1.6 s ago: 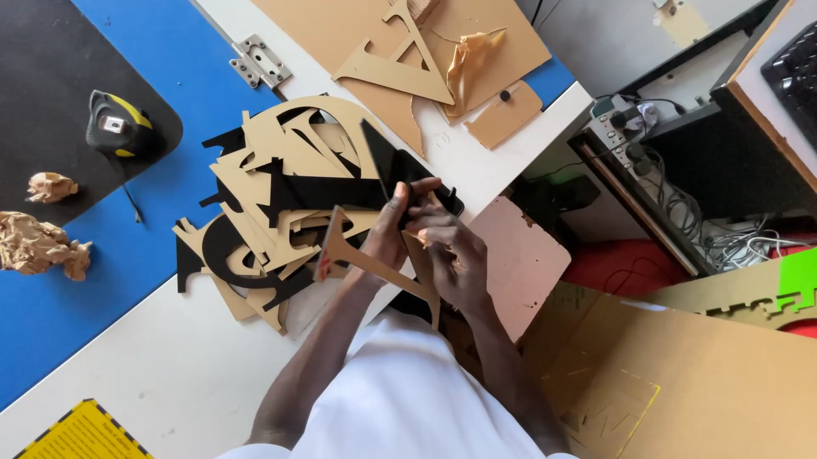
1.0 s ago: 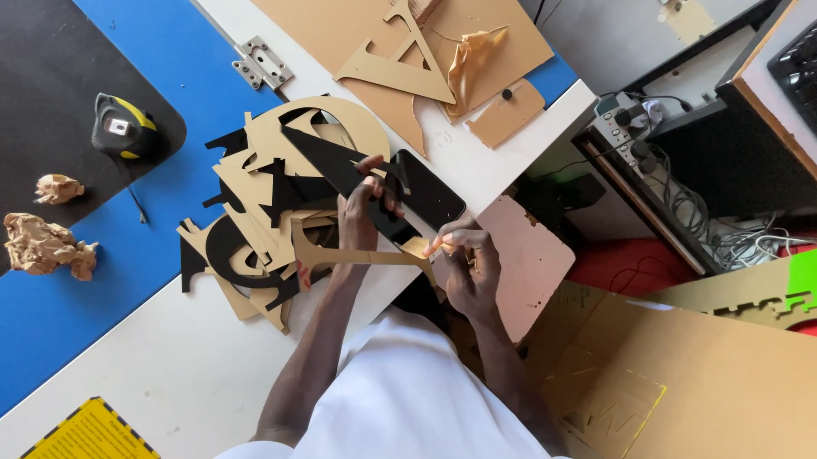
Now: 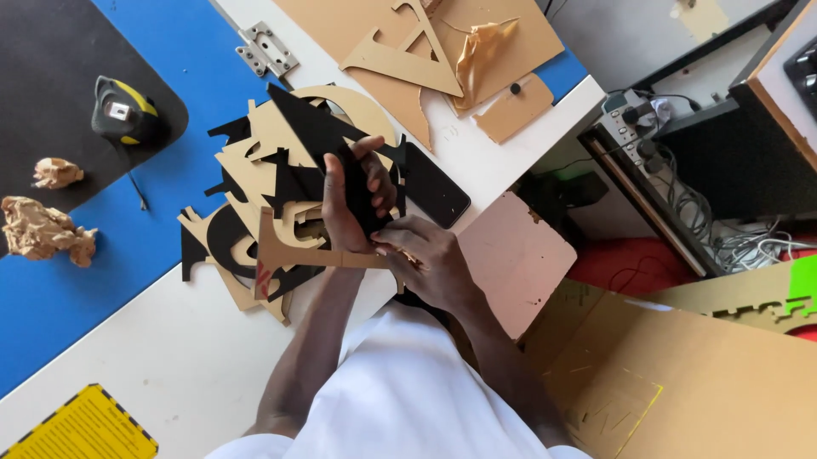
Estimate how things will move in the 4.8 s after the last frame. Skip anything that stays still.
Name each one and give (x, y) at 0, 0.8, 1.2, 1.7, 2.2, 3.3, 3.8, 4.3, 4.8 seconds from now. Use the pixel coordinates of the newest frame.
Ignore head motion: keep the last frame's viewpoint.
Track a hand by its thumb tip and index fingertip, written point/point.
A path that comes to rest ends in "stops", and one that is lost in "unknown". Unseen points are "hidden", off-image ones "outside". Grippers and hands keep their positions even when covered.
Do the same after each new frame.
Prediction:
black acrylic letter N with tan backing: (337, 161) (341, 163) (327, 169) (338, 164) (342, 175) (296, 188) (347, 244) (367, 257) (380, 259)
crumpled wad of brown backing paper: (462, 260) (407, 258) (413, 276) hidden hidden (442, 252) (473, 230) (463, 242) (445, 245)
left hand: (328, 157)/(380, 139) (341, 164)/(379, 145) (314, 162)/(362, 139) (371, 184)/(362, 139) (391, 206)/(380, 185) (376, 201)/(305, 142) (394, 212)/(385, 151) (411, 237)/(407, 178) (420, 248)/(423, 189)
right hand: (381, 243)/(369, 239) (380, 244)/(380, 243) (407, 251)/(398, 252) (401, 245)/(395, 247) (411, 251)/(407, 255) (415, 248)/(414, 241) (443, 209)/(446, 201) (437, 216)/(436, 208) (442, 218)/(443, 210)

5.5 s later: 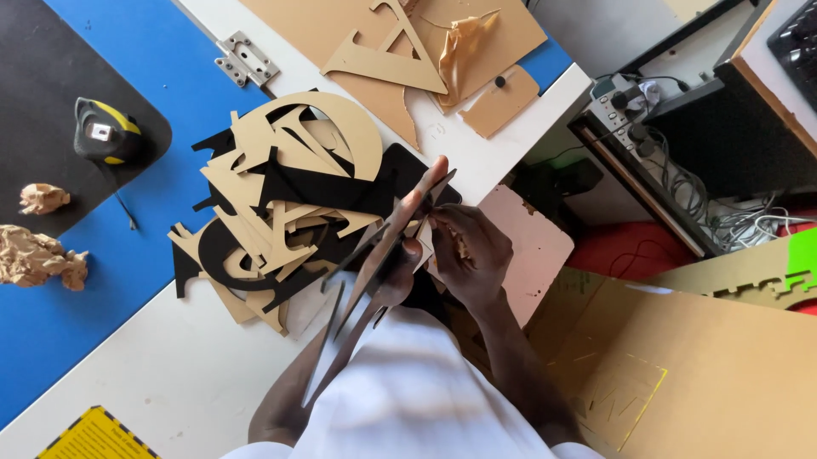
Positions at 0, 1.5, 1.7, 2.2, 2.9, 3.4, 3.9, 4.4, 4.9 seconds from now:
black acrylic letter N with tan backing: (364, 274) (285, 238) (278, 236) (285, 225) (289, 187) (289, 231) (291, 231) (301, 226) (297, 223)
crumpled wad of brown backing paper: (440, 245) (420, 284) (421, 284) (405, 273) (437, 245) (429, 266) (429, 271) (428, 277) (432, 269)
left hand: (420, 253)/(424, 189) (305, 172)/(251, 137) (279, 169)/(249, 126) (298, 162)/(262, 124) (373, 181)/(405, 148) (352, 183)/(380, 139) (352, 185)/(384, 141) (359, 177)/(396, 145) (367, 171)/(409, 145)
right hand: (438, 218)/(435, 211) (428, 254)/(427, 256) (425, 250)/(423, 246) (388, 272)/(376, 256) (410, 240)/(403, 231) (401, 245)/(393, 240) (403, 250)/(390, 254) (398, 249)/(392, 248) (400, 258)/(395, 250)

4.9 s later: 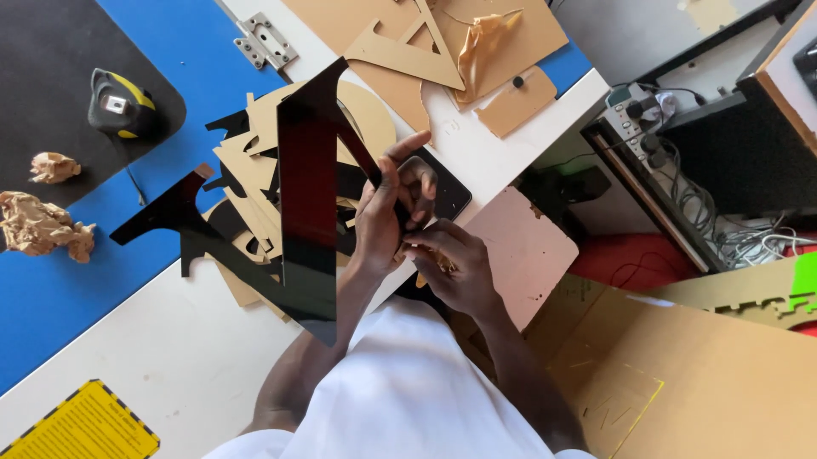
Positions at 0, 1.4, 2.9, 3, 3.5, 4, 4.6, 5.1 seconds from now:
black acrylic letter N with tan backing: (309, 207) (310, 207) (295, 215) (295, 215) (301, 219) (292, 215) (305, 227) (307, 222)
crumpled wad of brown backing paper: (440, 261) (428, 275) (402, 272) (402, 274) (405, 279) (425, 248) stops
left hand: (383, 158)/(426, 135) (373, 159)/(414, 136) (348, 167)/(406, 139) (348, 165)/(406, 140) (349, 169)/(407, 149) (346, 168)/(408, 156) (352, 182)/(411, 180) (357, 175)/(413, 179)
right hand: (410, 249)/(405, 240) (412, 258)/(408, 260) (404, 255)/(395, 257) (405, 255)/(397, 259) (414, 256)/(407, 261) (421, 229)/(413, 217) (421, 230)/(417, 232) (419, 229)/(416, 229)

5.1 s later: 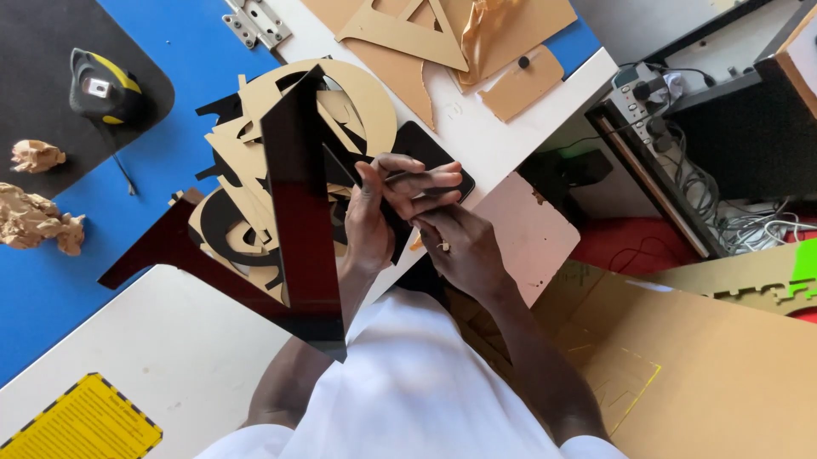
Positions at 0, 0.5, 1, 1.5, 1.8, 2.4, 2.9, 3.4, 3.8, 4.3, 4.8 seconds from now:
black acrylic letter N with tan backing: (306, 217) (309, 219) (331, 223) (305, 202) (302, 205) (356, 215) (369, 242) (378, 228) (432, 192) (446, 204) (452, 191)
crumpled wad of brown backing paper: (428, 244) (427, 243) (437, 253) (456, 245) (468, 240) (444, 252) (430, 244) (455, 233) (475, 216) (484, 222) (488, 216)
left hand: (358, 166)/(417, 170) (359, 163)/(417, 168) (374, 172)/(432, 177) (407, 189)/(426, 169) (402, 195)/(409, 145) (432, 212)/(438, 173) (420, 252)/(437, 211) (254, 223)/(347, 185) (442, 208)/(468, 168) (457, 217)/(482, 184) (454, 215)/(470, 179)
right hand: (422, 221)/(420, 221) (419, 224)/(417, 220) (425, 229)/(424, 232) (433, 236)/(432, 237) (478, 215)/(483, 212) (444, 213)/(443, 221) (426, 208)/(412, 207) (470, 197)/(456, 195) (481, 189)/(471, 180) (499, 196)/(482, 193) (493, 191)/(489, 169)

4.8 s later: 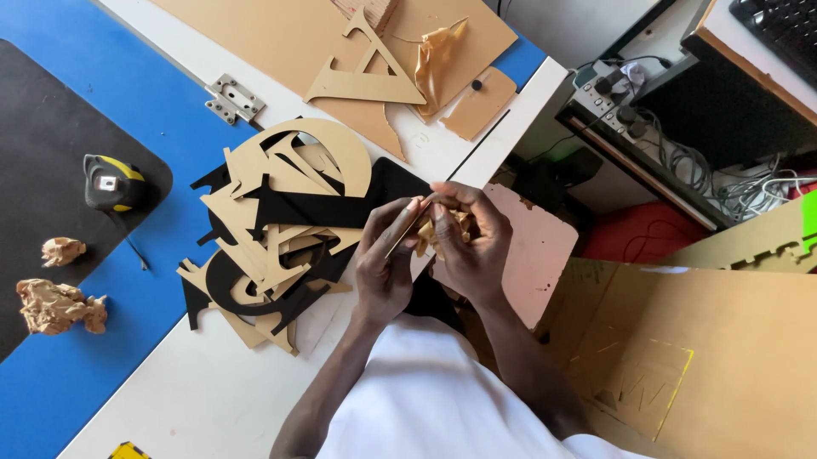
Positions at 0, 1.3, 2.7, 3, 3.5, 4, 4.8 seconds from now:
black acrylic letter N with tan backing: (421, 214) (430, 167) (292, 208) stops
crumpled wad of brown backing paper: (444, 229) (437, 232) (407, 235) (402, 214) (401, 214) (278, 210) (122, 266)
left hand: (410, 233)/(415, 200) (403, 238)/(408, 211) (372, 209)/(367, 170) (399, 199)/(321, 161) (392, 221)/(350, 176) (255, 252)/(219, 239) (372, 149)/(366, 135)
right hand: (443, 206)/(436, 189) (429, 210)/(430, 215) (397, 230)/(397, 214) (409, 210)/(395, 197) (401, 190)/(386, 185) (259, 197)/(256, 182) (401, 100)/(414, 65)

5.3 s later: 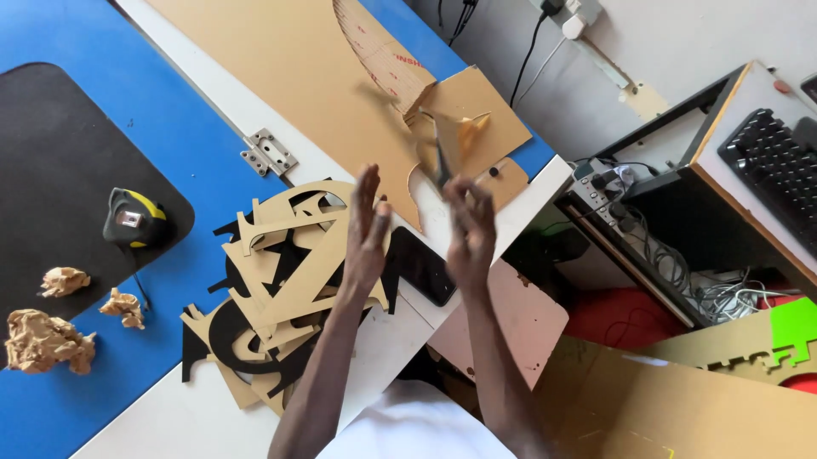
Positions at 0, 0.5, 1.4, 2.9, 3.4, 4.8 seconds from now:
black acrylic letter A with tan backing: (419, 128) (384, 242) (373, 249) (394, 264) (410, 287) (452, 289)
strip of brown backing paper: hidden (418, 232) (406, 253) (425, 261) (441, 280) (523, 265)
left hand: (387, 205)/(369, 168) (320, 234)/(368, 199) (328, 266)/(370, 209) (394, 274)/(398, 222) (417, 304)/(421, 262) (446, 298)/(456, 283)
right hand: (452, 207)/(446, 185) (403, 316)/(387, 310) (395, 332)/(395, 329) (411, 318)/(416, 310) (450, 288)/(454, 287) (543, 256)/(546, 254)

